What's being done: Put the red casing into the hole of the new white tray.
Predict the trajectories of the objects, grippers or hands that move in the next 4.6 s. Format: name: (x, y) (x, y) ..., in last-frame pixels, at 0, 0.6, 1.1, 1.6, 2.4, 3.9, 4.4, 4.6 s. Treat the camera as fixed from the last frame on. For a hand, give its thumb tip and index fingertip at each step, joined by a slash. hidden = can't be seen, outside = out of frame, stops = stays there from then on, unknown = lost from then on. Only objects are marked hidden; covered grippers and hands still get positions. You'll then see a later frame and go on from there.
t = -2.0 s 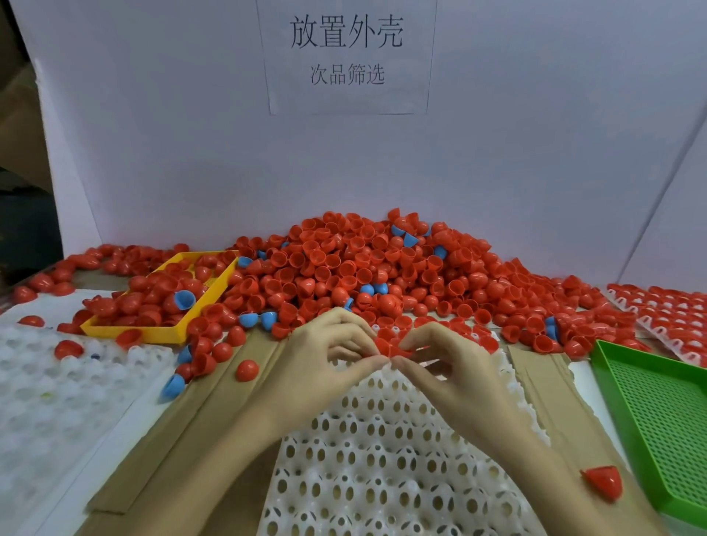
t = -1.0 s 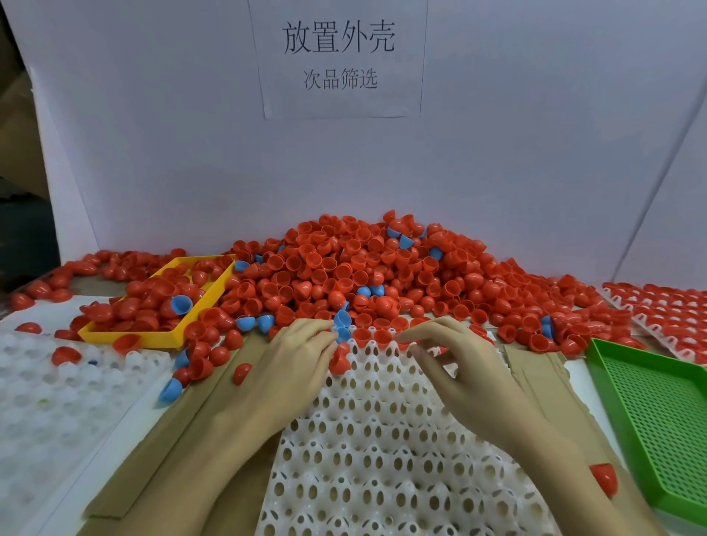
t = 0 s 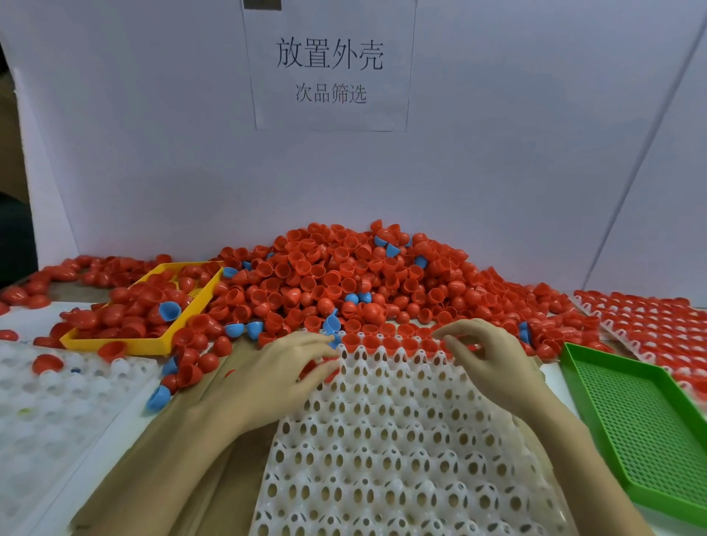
red casing: hidden hidden (449, 310) (392, 362) hidden (351, 371) stops
red casing: hidden hidden hidden (362, 356) (332, 361) hidden hidden hidden
left hand: (337, 360)/(345, 345) (327, 355)/(331, 356) (336, 347)/(341, 344) (372, 359)/(377, 347) (346, 351)/(346, 347) (343, 348)/(326, 361) (323, 342)/(307, 361) (326, 347)/(313, 360)
right hand: (448, 336)/(432, 333) (474, 337)/(457, 322) (454, 308)/(443, 299) (405, 359)/(390, 348) (455, 331)/(438, 322) (475, 326)/(453, 315) (448, 324)/(420, 324) (433, 302)/(420, 299)

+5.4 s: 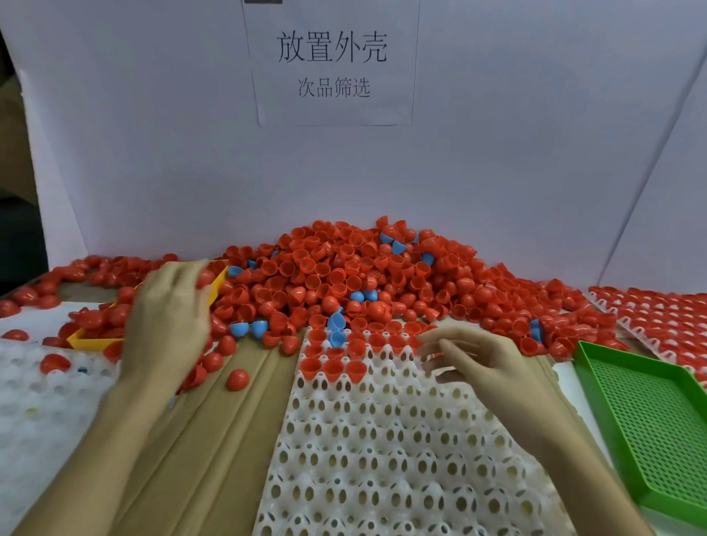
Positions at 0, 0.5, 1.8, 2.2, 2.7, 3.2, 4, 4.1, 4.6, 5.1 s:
pair of red casings: hidden hidden hidden hidden hidden (352, 284) (390, 316) (387, 321) (465, 288) hidden
left hand: (201, 292)/(199, 267) (301, 325)/(301, 304) (391, 376)/(396, 354) (159, 299)/(138, 265) (302, 337)/(298, 334) (295, 338)/(290, 339) (402, 364)/(382, 309) (399, 357)/(393, 322) (381, 363)/(386, 338) (387, 372)/(376, 321)
right hand: (446, 344)/(423, 341) (463, 332)/(446, 326) (392, 364)/(385, 332) (434, 341)/(417, 337) (399, 300)/(377, 274) (353, 293)/(345, 270) (410, 323)/(391, 306) (410, 329)/(390, 309) (464, 292)/(461, 275) (400, 353)/(392, 349)

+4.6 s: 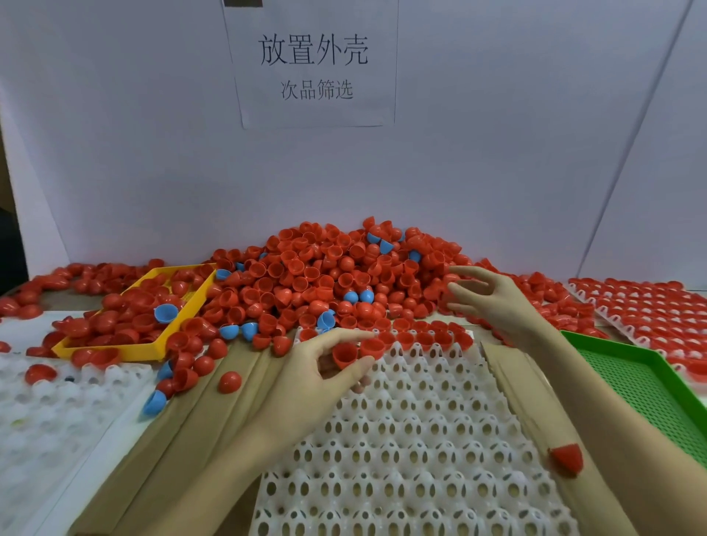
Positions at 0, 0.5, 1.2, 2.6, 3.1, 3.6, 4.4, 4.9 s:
red casing: (372, 348) (375, 352) (387, 356) (368, 369) stops
red casing: (345, 355) (355, 359) (312, 345) hidden hidden hidden hidden hidden
red casing: hidden hidden hidden hidden (363, 309) (382, 293) (374, 348) (371, 348)
left hand: (371, 359)/(375, 334) (377, 366)/(365, 318) (331, 338)/(327, 330) unknown
right hand: (449, 287)/(447, 271) (389, 348)/(381, 345) (394, 349)/(392, 344) (419, 321)/(407, 325) (367, 314)/(353, 302) (393, 284)/(378, 284) (385, 333)/(370, 348) (382, 357)/(360, 331)

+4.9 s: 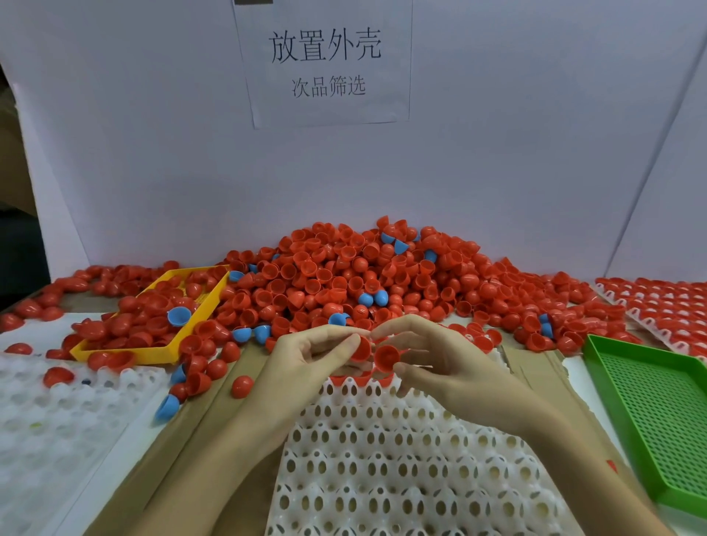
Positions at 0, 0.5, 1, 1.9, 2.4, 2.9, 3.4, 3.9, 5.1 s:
red casing: (387, 357) (384, 377) (413, 355) (405, 375) stops
red casing: (359, 348) (364, 364) (335, 364) hidden hidden hidden hidden hidden hidden
red casing: hidden hidden hidden hidden (408, 313) (410, 301) (395, 345) (393, 348) (427, 373)
left hand: (359, 338)/(373, 330) (362, 348)/(370, 347) (341, 357)/(343, 352) (367, 383)/(371, 342) (365, 375)/(372, 338) (363, 349)/(370, 326) (394, 372)/(387, 344) (403, 378)/(382, 345) (374, 382)/(377, 350)
right hand: (398, 364)/(375, 337) (384, 371)/(370, 360) (418, 347)/(415, 340) (435, 296)/(414, 297) (415, 316)/(416, 305) (419, 310)/(422, 291) (418, 347)/(420, 322) (409, 349)/(400, 343) (429, 370)/(416, 364)

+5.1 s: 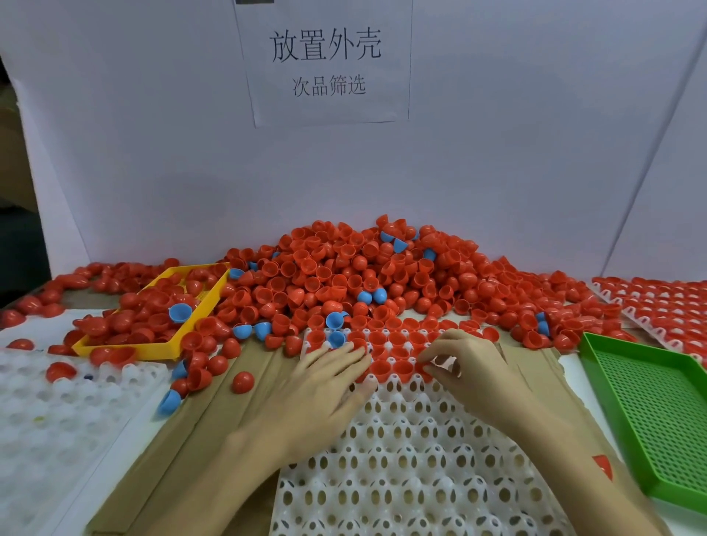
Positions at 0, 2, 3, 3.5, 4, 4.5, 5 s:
red casing: hidden (488, 331) (475, 320) (453, 367) stops
left hand: (372, 378)/(375, 347) (333, 343)/(340, 326) (353, 349)/(353, 351) unknown
right hand: (427, 366)/(414, 361) (489, 321)/(485, 321) (470, 318)/(461, 312) (455, 358)/(442, 352) (450, 357)/(443, 354) (512, 332)/(498, 312) (511, 317)/(507, 312)

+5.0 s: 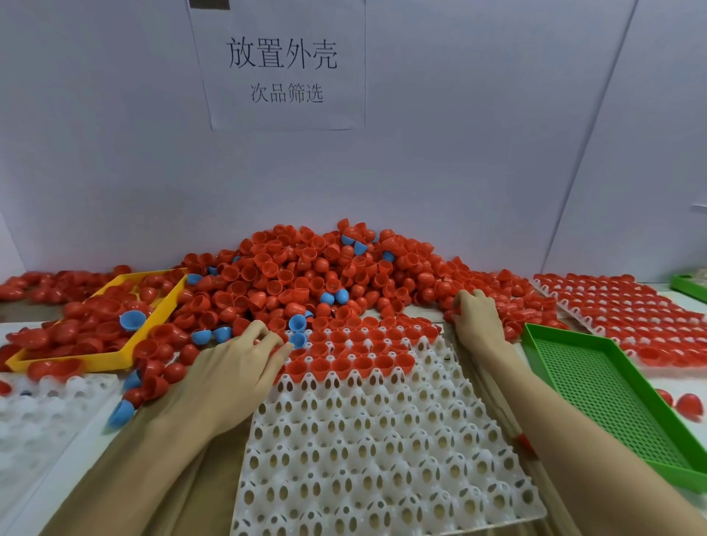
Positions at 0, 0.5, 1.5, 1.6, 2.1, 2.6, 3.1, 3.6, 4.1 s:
red casing: (454, 311) (414, 313) (391, 358) (420, 342) (425, 359) (428, 365) (429, 370) (429, 370) hidden
red casing: hidden hidden hidden hidden hidden hidden hidden (408, 304) (355, 346)
left hand: (287, 343)/(283, 344) (340, 356)/(342, 348) (338, 339)/(344, 333) (311, 325)/(321, 321) (295, 350)/(288, 339) (299, 353)/(291, 333) (302, 356)/(295, 340) (357, 369)/(362, 359) (352, 350)/(355, 329)
right hand: (462, 312)/(459, 307) (422, 311)/(406, 300) (392, 354)/(383, 346) (423, 336)/(416, 328) (431, 349)/(414, 345) (418, 344)/(420, 354) (485, 348)/(461, 336) (428, 322)/(414, 311) (373, 366)/(362, 339)

